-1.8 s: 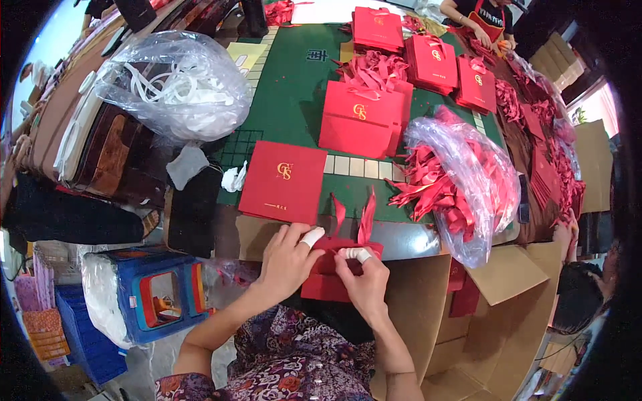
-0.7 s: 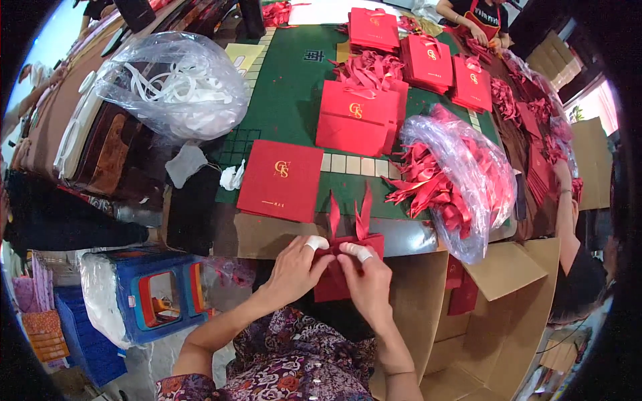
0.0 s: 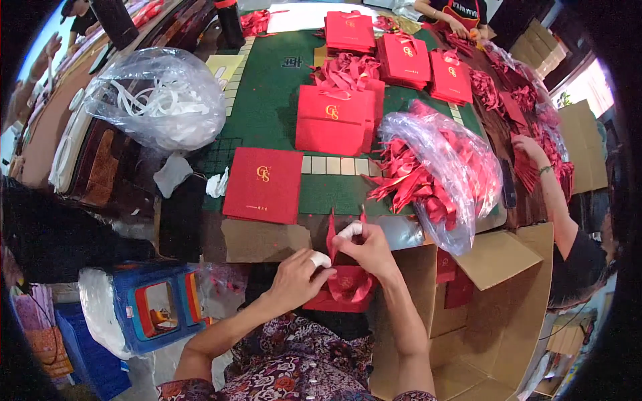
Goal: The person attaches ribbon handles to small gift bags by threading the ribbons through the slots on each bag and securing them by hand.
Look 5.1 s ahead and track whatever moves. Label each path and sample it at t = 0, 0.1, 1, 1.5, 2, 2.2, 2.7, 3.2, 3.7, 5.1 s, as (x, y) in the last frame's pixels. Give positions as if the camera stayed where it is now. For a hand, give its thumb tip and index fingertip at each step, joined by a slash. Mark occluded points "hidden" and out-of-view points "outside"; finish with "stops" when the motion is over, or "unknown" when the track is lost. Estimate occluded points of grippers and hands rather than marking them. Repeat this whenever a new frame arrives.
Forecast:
red gift bag with gold logo: (338, 286) (339, 286) (339, 285) (339, 285) (347, 279) (347, 289) (348, 144) (330, 124) stops
red gift bag with gold logo: (264, 184) (264, 184) (264, 184) (264, 184) (264, 184) (264, 184) (264, 184) (264, 184) (265, 194) (320, 237)
red ribbon: (347, 285) (347, 283) (351, 282) (351, 282) (361, 260) (373, 239) (359, 107) (334, 98) stops
red ribbon: hidden hidden hidden hidden hidden hidden hidden hidden (405, 211) (377, 251)
left hand: (332, 269)/(326, 260) (334, 261)/(325, 250) (342, 251)/(335, 244) (344, 254)/(342, 244) (328, 266)/(328, 240) (327, 277)/(328, 250) (307, 129)/(301, 100) (303, 116)/(293, 101) (278, 179)/(271, 157) (352, 248)/(355, 236)
right hand: (333, 244)/(335, 245) (335, 242)/(336, 242) (349, 244)/(349, 239) (349, 242)/(346, 240) (373, 215)/(370, 217) (383, 201)/(381, 201) (395, 233)/(396, 226) (393, 220)/(398, 214) (391, 245)/(399, 241) (390, 270)/(395, 268)

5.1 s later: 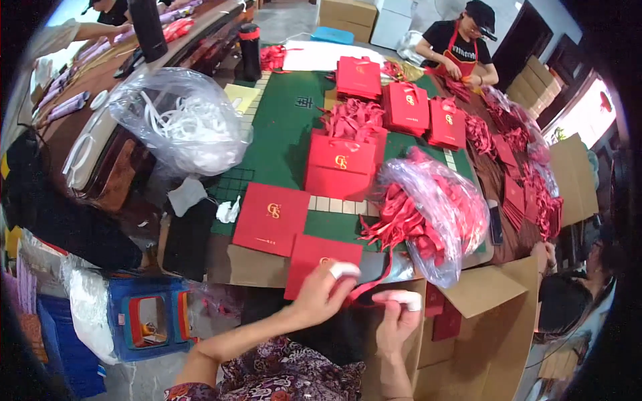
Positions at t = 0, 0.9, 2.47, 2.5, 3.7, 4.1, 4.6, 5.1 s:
red gift bag with gold logo: (321, 269) (331, 279) (329, 293) stops
red ribbon: (372, 283) (387, 270) (358, 291) (358, 291) (350, 276) (345, 285) (347, 278) (349, 279)
left hand: (350, 279)/(353, 269) (334, 268)/(337, 255) (344, 286)/(347, 278) (344, 288)/(347, 281) (338, 291)/(336, 271) (341, 312)/(352, 309) (330, 297)/(342, 295) (312, 291)/(311, 275)
right hand: (384, 299)/(389, 298) (347, 268)/(353, 266) (358, 272)/(362, 271) (357, 275)/(362, 273) (351, 280)/(354, 282) (354, 266)/(360, 264) (332, 329)/(329, 321) (338, 309)/(343, 302)

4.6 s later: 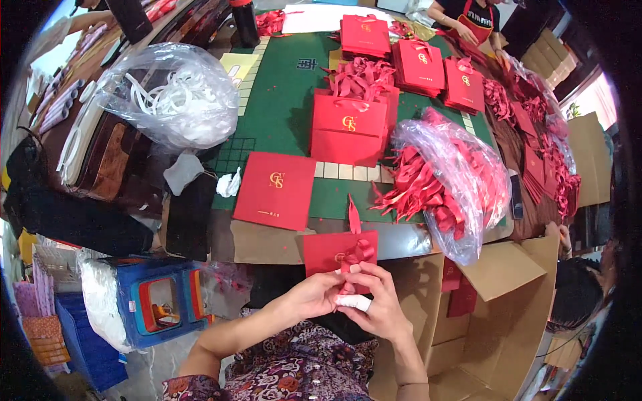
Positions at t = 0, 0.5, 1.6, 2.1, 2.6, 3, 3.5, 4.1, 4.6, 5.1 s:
red gift bag with gold logo: (340, 261) (339, 264) (343, 277) (347, 281) (355, 283) (353, 279) (355, 280) (353, 288) (349, 288) (345, 275)
red ribbon: (358, 251) (360, 253) (366, 251) (359, 275) (366, 271) (362, 274) (366, 279) (383, 236) (348, 224) (326, 234)
left hand: (341, 271)/(354, 270) (321, 266)/(319, 249) (339, 268)/(338, 255) (346, 268)/(344, 261) (352, 248)/(343, 238) (348, 238)/(344, 235) (352, 244)/(351, 236) (342, 286)/(343, 260) (356, 310)/(350, 270) (347, 276)/(349, 260)
right hand: (342, 308)/(339, 299) (348, 287)/(353, 278) (355, 252)/(358, 247) (352, 255)/(353, 253) (373, 214)/(376, 213) (365, 232)/(367, 226) (368, 241)/(365, 235) (401, 203)/(398, 202) (355, 269)/(359, 246) (383, 242)/(383, 230)

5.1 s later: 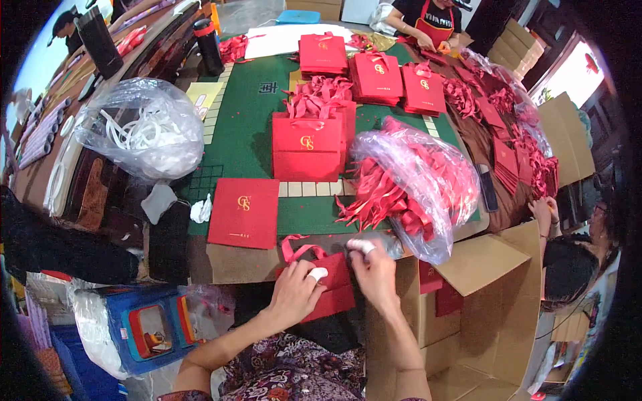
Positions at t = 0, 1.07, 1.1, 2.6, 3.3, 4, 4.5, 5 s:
red ribbon: (299, 250) (299, 241) (299, 242) (316, 241) (309, 232) (313, 242) stops
red ribbon: hidden (365, 254) (365, 254) (348, 281) (343, 278) (325, 274) (327, 269) (333, 264)
left hand: (323, 288)/(323, 273) (321, 276)/(321, 261) (322, 277)/(322, 262) (329, 287)/(334, 279) (328, 266)/(323, 258) (322, 294)/(334, 285) (321, 290)/(334, 297) (293, 276)/(294, 259)
right hand: (355, 252)/(353, 241) (334, 276)/(339, 268) (334, 275)/(339, 268) (338, 263)/(340, 263) (353, 290)/(358, 286) (340, 274)/(352, 269) (320, 327)/(315, 322) (311, 284)/(314, 280)

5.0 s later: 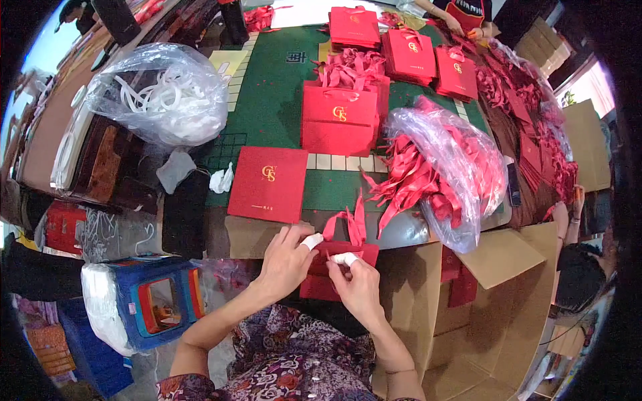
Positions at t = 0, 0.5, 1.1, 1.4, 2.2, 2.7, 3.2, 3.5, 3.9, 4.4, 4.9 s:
red gift bag with gold logo: (337, 271) (336, 272) (337, 271) (337, 271) (341, 270) (342, 279) (344, 282) (340, 284) (339, 283) (341, 283) (347, 269)
red ribbon: (339, 221) (337, 221) (336, 220) (336, 219) (337, 219) (341, 230) (346, 232) (347, 228) (351, 231) (354, 234) (359, 232)
red ribbon: (356, 244) (354, 245) (351, 245) (349, 247) (336, 269) (349, 272) (349, 273) (345, 276) (344, 277) (348, 275) (358, 259)
left hand: (314, 254)/(317, 236) (318, 259)/(320, 242) (317, 256)/(322, 240) (315, 251)/(318, 245) (325, 255)/(325, 244) (332, 271)/(337, 262) (340, 248)/(328, 239) (340, 242)/(332, 237) (340, 240)/(333, 238) (342, 243)/(337, 240) (332, 249)/(333, 224)
right hand: (332, 264)/(335, 259) (326, 262)/(331, 263) (331, 256)/(334, 257) (328, 259)/(332, 259) (341, 255)/(345, 250) (338, 255)/(340, 254) (358, 221)/(357, 218) (350, 235)/(355, 233) (355, 239)/(358, 235) (356, 242)/(360, 236) (371, 229)/(368, 226)

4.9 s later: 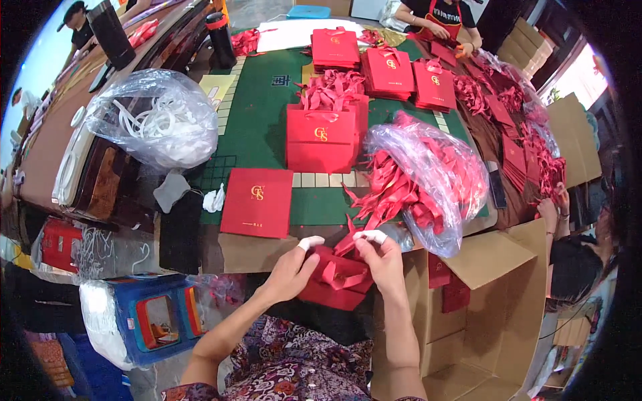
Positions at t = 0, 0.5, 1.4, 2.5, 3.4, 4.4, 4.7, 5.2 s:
red gift bag with gold logo: (335, 280) (332, 284) (320, 136) (328, 144) stops
red gift bag with gold logo: (257, 203) (257, 203) (257, 203) (288, 241) (315, 267) (318, 269) (320, 273) (326, 280)
red ribbon: (344, 244) (336, 239) (318, 88) hidden hidden hidden hidden hidden
red ribbon: (345, 270) (354, 227) (323, 104) (330, 120) stops
red ribbon: hidden hidden (362, 234) (343, 241) (350, 260) (349, 264) (355, 269) (357, 256)
left hand: (319, 261)/(319, 238) (311, 280)/(312, 257) (299, 130)/(298, 106) (305, 226)/(291, 205) (326, 256)/(326, 241) (330, 261)/(331, 250) (333, 266)/(341, 260) (345, 276)/(346, 270)
right hand: (355, 240)/(352, 238) (363, 201)/(360, 200) (369, 229)/(371, 222) (340, 246)/(343, 235) (338, 254)/(343, 248) (354, 247)/(356, 245) (349, 253)/(350, 251) (347, 236)/(346, 238)

